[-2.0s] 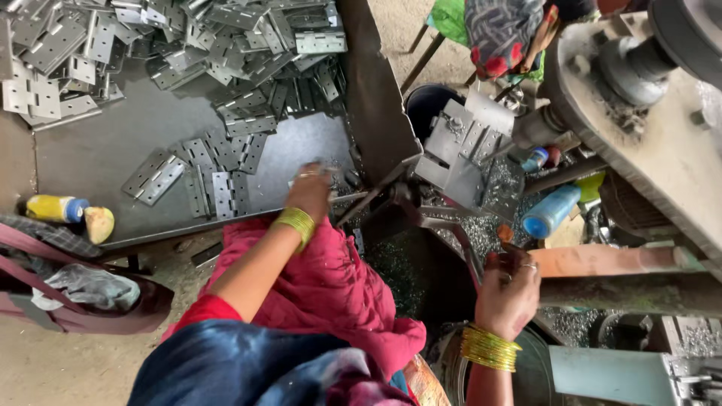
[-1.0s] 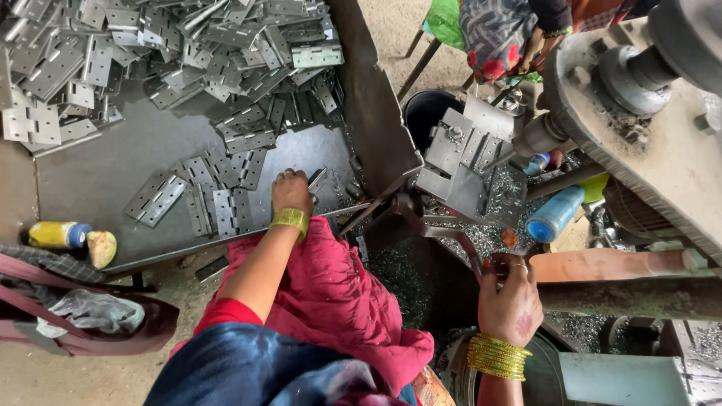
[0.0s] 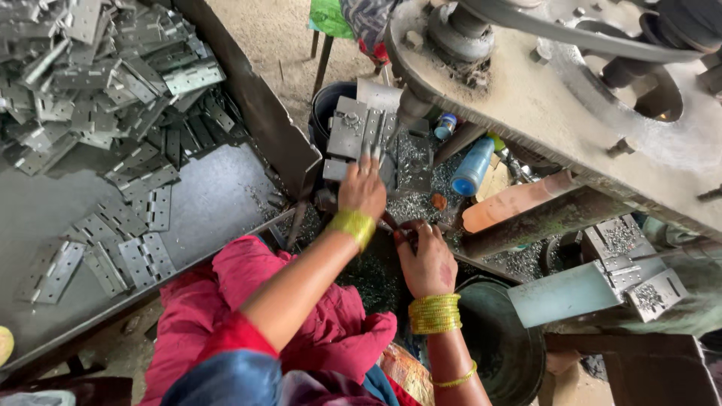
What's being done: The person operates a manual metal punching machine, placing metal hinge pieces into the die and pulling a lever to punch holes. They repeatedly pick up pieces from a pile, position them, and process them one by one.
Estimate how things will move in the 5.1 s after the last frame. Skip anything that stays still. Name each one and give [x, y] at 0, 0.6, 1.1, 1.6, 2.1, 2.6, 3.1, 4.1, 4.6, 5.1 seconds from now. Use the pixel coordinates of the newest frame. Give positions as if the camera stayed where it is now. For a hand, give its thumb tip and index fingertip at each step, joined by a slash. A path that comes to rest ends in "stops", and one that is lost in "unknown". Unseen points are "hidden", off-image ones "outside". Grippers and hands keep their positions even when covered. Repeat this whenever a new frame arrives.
bent metal lever handle: [389, 220] [379, 259] [388, 266] [405, 278] [406, 282] [424, 270] [412, 254] [419, 248] [412, 271] [416, 269]
steel hinge: [372, 167] [367, 154] [369, 153] [385, 154] [394, 148] hidden hidden hidden hidden hidden
steel hinge: [414, 167] [414, 167] [414, 167] [414, 167] [414, 167] [433, 172] [395, 192] [400, 185] [402, 170] [404, 157]
left hand: [374, 186]/[369, 183] [375, 183]/[362, 174] [379, 181]/[373, 167] [393, 189]/[390, 175] [389, 193]/[388, 175] [436, 195]/[435, 189] [421, 220]/[390, 213] [406, 215]/[395, 212] [405, 196]/[395, 192] [414, 192]/[406, 190]
right hand: [399, 239]/[408, 232] [380, 290]/[392, 279] [382, 294]/[393, 290] [409, 306]/[419, 303] [411, 309]/[423, 298] [438, 266]/[451, 255] [422, 270]/[430, 258] [427, 265]/[434, 253] [417, 297]/[428, 284] [421, 294]/[431, 287]

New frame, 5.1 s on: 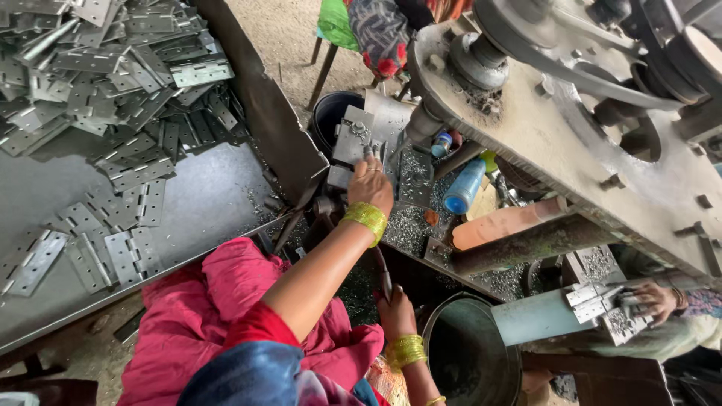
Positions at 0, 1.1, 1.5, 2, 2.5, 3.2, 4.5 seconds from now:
bent metal lever handle: [380, 265] [392, 266] [387, 273] [398, 245] [398, 245] [404, 250] [386, 270]
steel hinge: hidden hidden hidden [129, 180] [215, 208] [368, 182] [378, 161]
left hand: [381, 189]/[375, 187] [380, 181]/[375, 175] [385, 178]/[382, 178] [166, 192]/[111, 160] [209, 218]/[195, 204] [361, 199]/[359, 183] [388, 195]/[383, 183]
right hand: [382, 289]/[394, 283] [390, 295]/[402, 294] [382, 311]/[390, 306] [457, 254]/[463, 244] [445, 232]/[452, 228] [423, 257]/[429, 253] [386, 299]/[391, 293]

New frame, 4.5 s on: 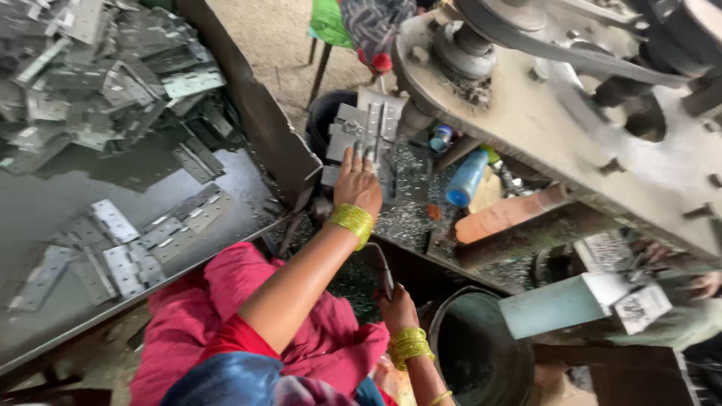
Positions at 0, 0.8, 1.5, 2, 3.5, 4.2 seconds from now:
bent metal lever handle: [381, 262] [379, 264] [402, 249] [390, 234] [392, 248] [391, 227]
steel hinge: [367, 152] [371, 133] hidden hidden hidden hidden
steel hinge: [411, 175] [411, 175] [401, 159] [375, 161] [373, 135] hidden
left hand: [379, 186]/[374, 174] [370, 161]/[364, 154] [400, 173]/[394, 178] [376, 190]/[367, 192] [373, 192]/[368, 176] [210, 190]/[204, 175]
right hand: [383, 290]/[389, 284] [375, 294]/[383, 294] [413, 234]/[432, 218] [393, 247]/[408, 229] [392, 278]/[406, 275] [432, 236]/[442, 227]

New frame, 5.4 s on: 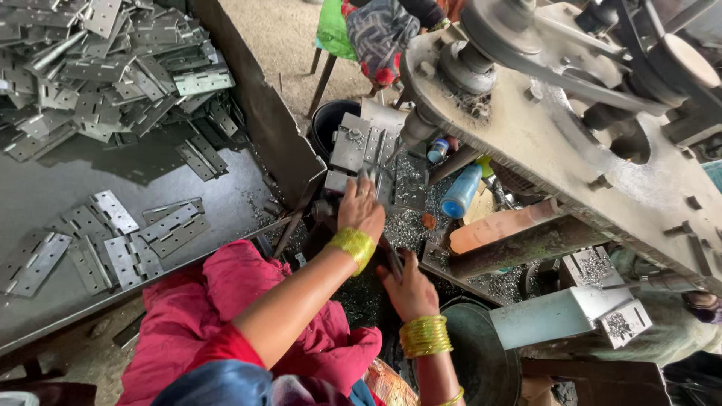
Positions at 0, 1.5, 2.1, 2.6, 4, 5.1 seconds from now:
bent metal lever handle: [389, 250] [388, 255] [380, 236] [393, 246] [381, 260] [376, 262]
steel hinge: [373, 184] [369, 144] [376, 109] [376, 109] hidden hidden
steel hinge: [410, 184] [410, 184] [410, 184] [389, 173] [368, 162] [373, 140]
left hand: [372, 220]/[362, 215] [373, 173]/[369, 164] [363, 208]/[363, 197] [388, 197]/[382, 196] [373, 193]/[365, 188] [380, 168]/[371, 161]
right hand: [380, 269]/[406, 253] [387, 286]/[397, 286] [400, 250]/[422, 234] [405, 240]/[419, 228] [381, 287]/[394, 285] [378, 284]/[389, 288]

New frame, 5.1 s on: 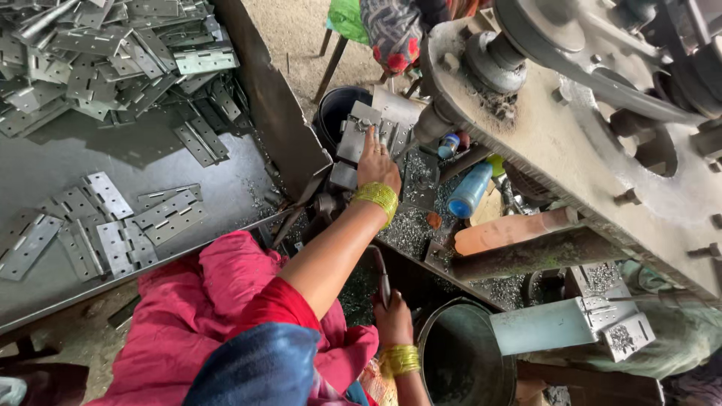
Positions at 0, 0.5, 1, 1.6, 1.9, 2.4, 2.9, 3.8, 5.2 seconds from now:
bent metal lever handle: [380, 265] [382, 265] [394, 242] [389, 240] [386, 240] [384, 246] [390, 255] [380, 271] [382, 276]
steel hinge: [170, 217] [170, 217] [175, 211] [205, 220] [337, 145] [347, 168] [381, 180] [379, 173] [383, 153]
left hand: [391, 168]/[381, 160] [393, 157]/[386, 149] [203, 198]/[201, 190] [206, 214]/[194, 202] [323, 164]/[329, 147] [343, 194]/[353, 178] [384, 205]/[375, 193] [383, 194]/[375, 180] [386, 179]/[381, 165]
right hand: [381, 288]/[392, 292] [381, 287]/[392, 287] [428, 253]/[439, 244] [411, 254]/[422, 244] [405, 266]/[414, 256] [403, 267]/[412, 258] [395, 272]/[407, 260] [377, 299]/[388, 295] [379, 302]/[390, 295]

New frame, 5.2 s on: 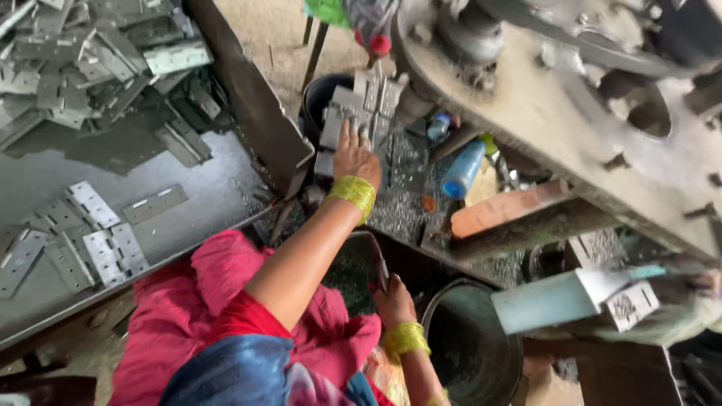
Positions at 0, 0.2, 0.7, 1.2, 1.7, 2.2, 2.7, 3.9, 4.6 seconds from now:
bent metal lever handle: [378, 257] [383, 242] [384, 243] [383, 238] [380, 227] [392, 234] [383, 221] [382, 246] [382, 237]
steel hinge: [406, 164] [406, 164] [406, 164] [406, 164] [406, 164] [405, 142] [369, 159] [364, 149] [364, 137]
left hand: [371, 157]/[365, 144] [372, 151]/[367, 141] [369, 145]/[366, 133] [369, 145]/[365, 134] [367, 173]/[362, 155] [400, 163]/[397, 162] [373, 189]/[360, 181] [375, 172]/[363, 171] [370, 162]/[360, 160]
right hand: [376, 282]/[387, 275] [384, 271]/[397, 266] [383, 273]/[398, 268] [384, 271]/[397, 264] [395, 252]/[416, 237] [405, 227]/[419, 214] [391, 237]/[406, 223] [380, 272]/[390, 268] [382, 270]/[394, 266]

